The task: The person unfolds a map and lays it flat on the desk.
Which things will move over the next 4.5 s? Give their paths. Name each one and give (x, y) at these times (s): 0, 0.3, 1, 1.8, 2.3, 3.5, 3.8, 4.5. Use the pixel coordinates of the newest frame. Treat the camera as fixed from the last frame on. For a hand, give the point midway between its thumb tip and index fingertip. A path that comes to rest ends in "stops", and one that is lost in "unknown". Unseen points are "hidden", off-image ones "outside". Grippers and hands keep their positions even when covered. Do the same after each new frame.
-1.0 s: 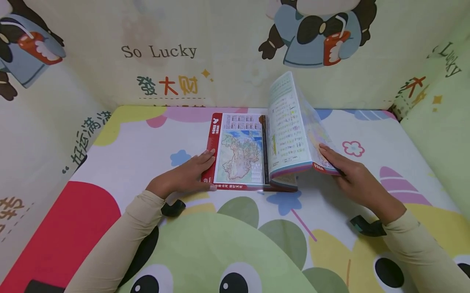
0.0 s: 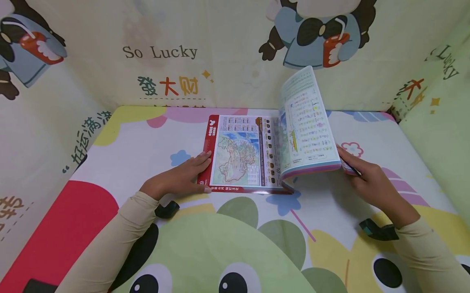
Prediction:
folding map with red edges: (279, 145) (283, 145) (291, 143) (298, 143) (303, 146) (293, 148) (294, 148) (292, 152)
left hand: (209, 176) (207, 177) (202, 177) (198, 177) (198, 177) (182, 176) (184, 175) (177, 175)
right hand: (344, 160) (347, 159) (359, 165) (372, 163) (384, 158) (382, 167) (387, 168) (382, 175)

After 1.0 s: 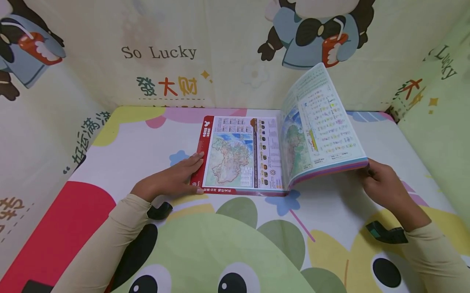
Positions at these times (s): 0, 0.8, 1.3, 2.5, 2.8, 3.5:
folding map with red edges: (290, 143) (297, 143) (302, 146) (292, 148) (293, 148) (291, 152)
left hand: (202, 177) (197, 177) (197, 177) (181, 176) (183, 175) (176, 176)
right hand: (358, 165) (370, 163) (383, 158) (381, 167) (385, 168) (381, 174)

